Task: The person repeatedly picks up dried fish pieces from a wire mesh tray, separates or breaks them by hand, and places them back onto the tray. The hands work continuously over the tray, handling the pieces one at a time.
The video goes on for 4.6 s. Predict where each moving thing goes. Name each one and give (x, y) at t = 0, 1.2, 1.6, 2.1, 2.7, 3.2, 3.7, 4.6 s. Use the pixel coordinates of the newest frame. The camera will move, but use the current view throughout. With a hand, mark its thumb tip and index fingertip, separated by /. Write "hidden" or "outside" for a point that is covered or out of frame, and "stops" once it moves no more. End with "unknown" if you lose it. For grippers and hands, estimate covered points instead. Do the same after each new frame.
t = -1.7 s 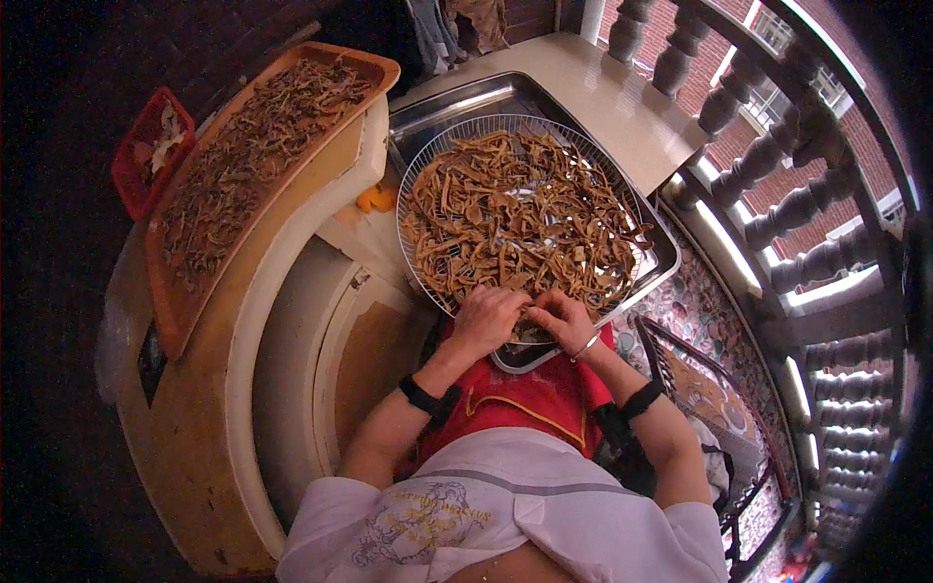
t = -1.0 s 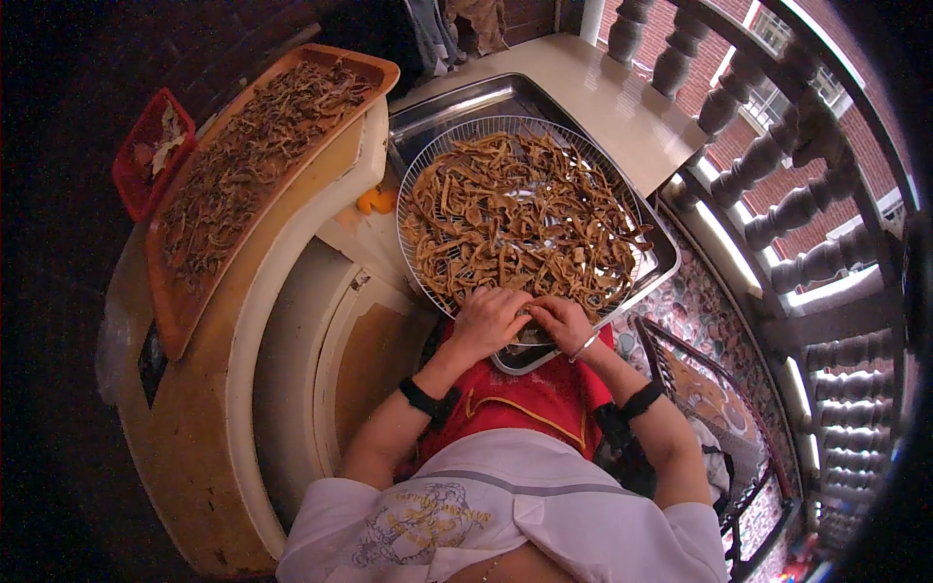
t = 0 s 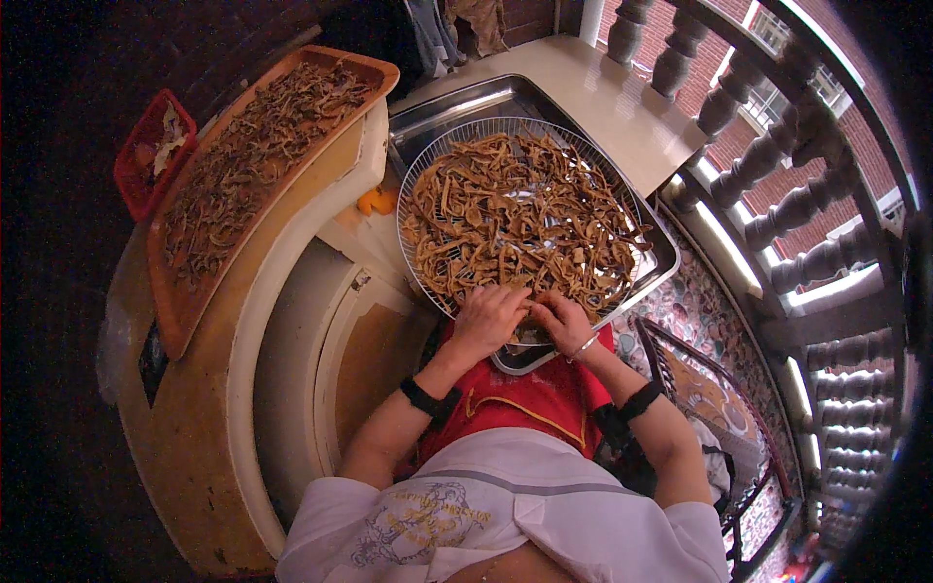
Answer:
left hand: (524, 311)/(524, 295) (524, 308)/(516, 309) (528, 307)/(525, 298) (524, 308)/(515, 306) (522, 306)/(515, 303) (522, 307)/(523, 301) (511, 291)/(507, 285) (517, 301)/(513, 295)

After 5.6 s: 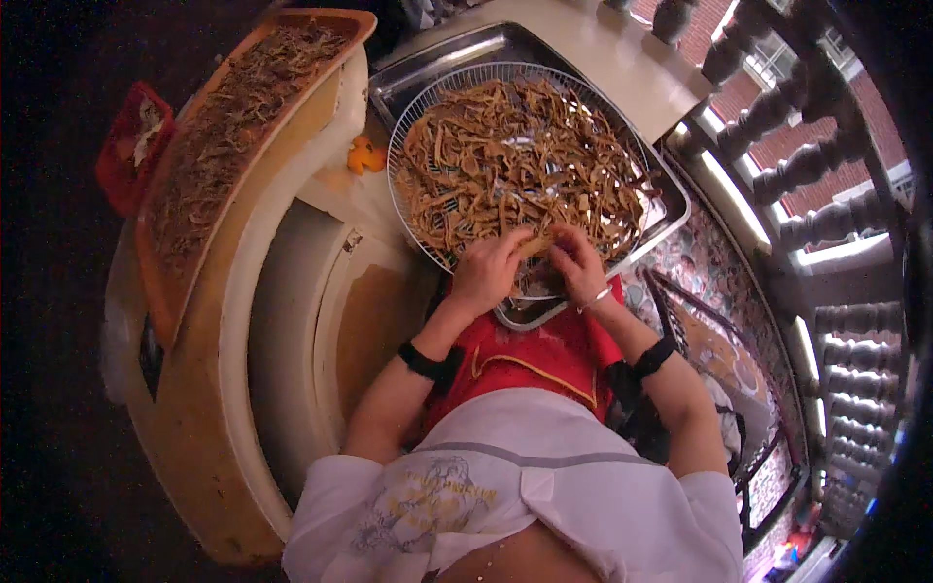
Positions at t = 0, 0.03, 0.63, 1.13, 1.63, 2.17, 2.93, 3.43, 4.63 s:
flat tan dried fish piece: (535, 245) (536, 242) (516, 226) (479, 225) (468, 240) hidden hidden hidden hidden
left hand: (520, 253)/(527, 233) (519, 253)/(526, 231) (498, 238)/(501, 221) (466, 234)/(470, 222) (459, 238)/(461, 230) (487, 270)/(482, 264) (487, 269)/(478, 258) (476, 227)/(491, 202) (455, 229)/(464, 208)
right hand: (552, 249)/(552, 229) (552, 249)/(552, 228) (559, 242)/(559, 228) (540, 283)/(532, 264) (532, 273)/(531, 257) (535, 267)/(535, 253) (531, 274)/(533, 264) (532, 272)/(537, 262) (528, 283)/(517, 263)

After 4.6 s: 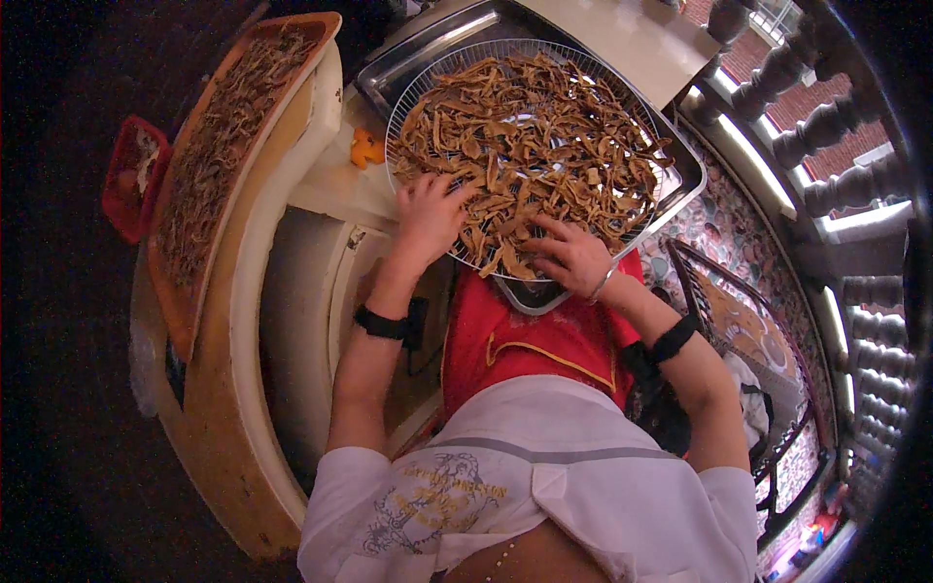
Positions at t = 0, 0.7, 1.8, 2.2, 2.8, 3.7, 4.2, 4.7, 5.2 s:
left hand: (462, 214)/(469, 193) (432, 191)/(435, 175) (420, 183)/(422, 166) (411, 182)/(408, 161) (416, 193)/(410, 180) (485, 211)/(490, 175) (508, 239)/(512, 216) stops
right hand: (541, 264)/(528, 244) (542, 264)/(533, 248) (544, 262)/(537, 250) (545, 264)/(534, 244) (544, 263)/(534, 243) (541, 258)/(542, 241) (544, 245)/(546, 239) (559, 229)/(564, 203) (562, 231)/(565, 210)

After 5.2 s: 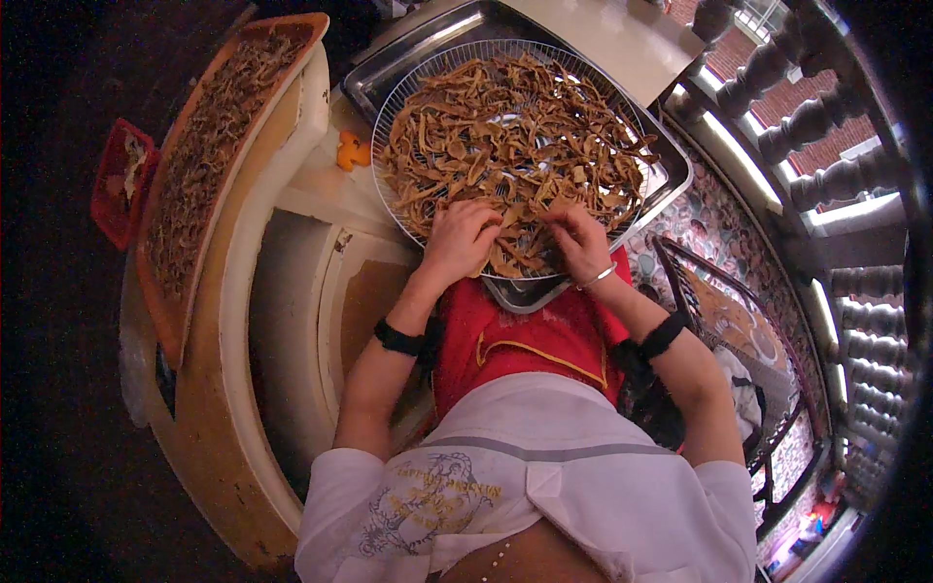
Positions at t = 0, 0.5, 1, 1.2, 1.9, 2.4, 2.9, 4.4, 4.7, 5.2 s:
thin tan dried fish strip: hidden hidden hidden hidden (544, 178) (545, 189) (533, 229) (531, 233) (531, 237) (531, 221)
left hand: (495, 232)/(495, 219) (495, 229)/(495, 217) (496, 228)/(495, 218) (496, 229)/(495, 218) (499, 228)/(497, 218) (496, 224)/(495, 211) (525, 233)/(523, 223) (517, 233)/(519, 228) (520, 242)/(522, 236) (511, 227)/(516, 217)
right hand: (550, 230)/(552, 209) (558, 240)/(556, 230) (566, 235)/(556, 214) (566, 233)/(558, 209) (548, 191)/(553, 175) (549, 204)/(549, 185) (546, 237)/(548, 229) (541, 239)/(542, 237) (534, 243)/(535, 239) (548, 230)/(551, 228)

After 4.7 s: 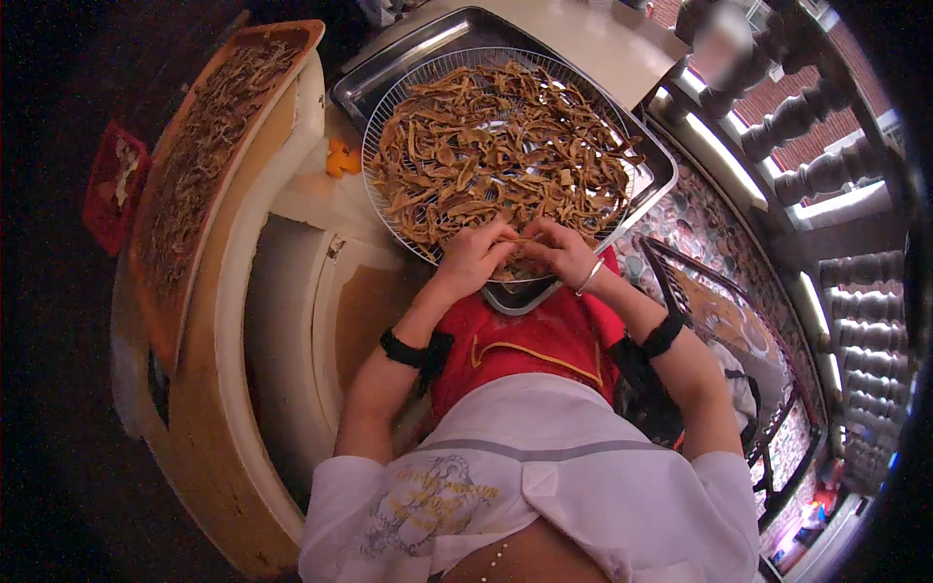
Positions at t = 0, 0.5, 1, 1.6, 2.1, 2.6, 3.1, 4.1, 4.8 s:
thin tan dried fish strip: (520, 240) (521, 224) (460, 204) (416, 206) (410, 188) (408, 180) hidden hidden hidden
left hand: (510, 245)/(511, 239) (501, 231)/(505, 221) (437, 204)/(437, 196) (396, 207)/(396, 193) (389, 192)/(391, 179) (387, 196)/(393, 174) (397, 204)/(405, 181) (398, 201)/(407, 170) (414, 218)/(420, 215)
right hand: (524, 247)/(525, 242) (538, 233)/(540, 231) (547, 236)/(546, 225) (547, 245)/(540, 233) (546, 245)/(541, 234) (547, 245)/(541, 234) (546, 247)/(541, 234) (545, 246)/(541, 232) (520, 261)/(513, 246)

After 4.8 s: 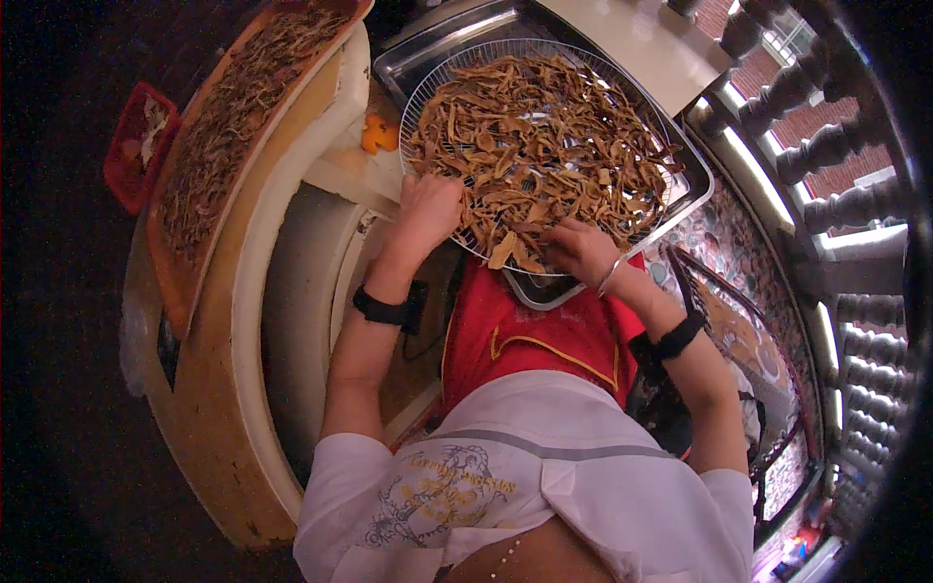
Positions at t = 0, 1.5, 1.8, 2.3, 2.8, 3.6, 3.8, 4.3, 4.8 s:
small brown dried fish piece: hidden hidden hidden hidden hidden hidden (506, 198) (512, 197) (525, 226)
left hand: (447, 201)/(454, 198) (449, 179)/(454, 163) (444, 186)/(451, 181) (460, 191)/(458, 181) (458, 189)/(464, 178) (496, 206)/(498, 188) (497, 201)/(493, 186) (503, 195)/(503, 189) (513, 218)/(513, 217)
right hand: (550, 255)/(544, 240) (549, 253)/(545, 239) (549, 253)/(545, 240) (550, 252)/(546, 240) (549, 250)/(546, 231) (546, 250)/(543, 228) (546, 251)/(544, 229) (548, 243)/(548, 210) (546, 252)/(538, 217)

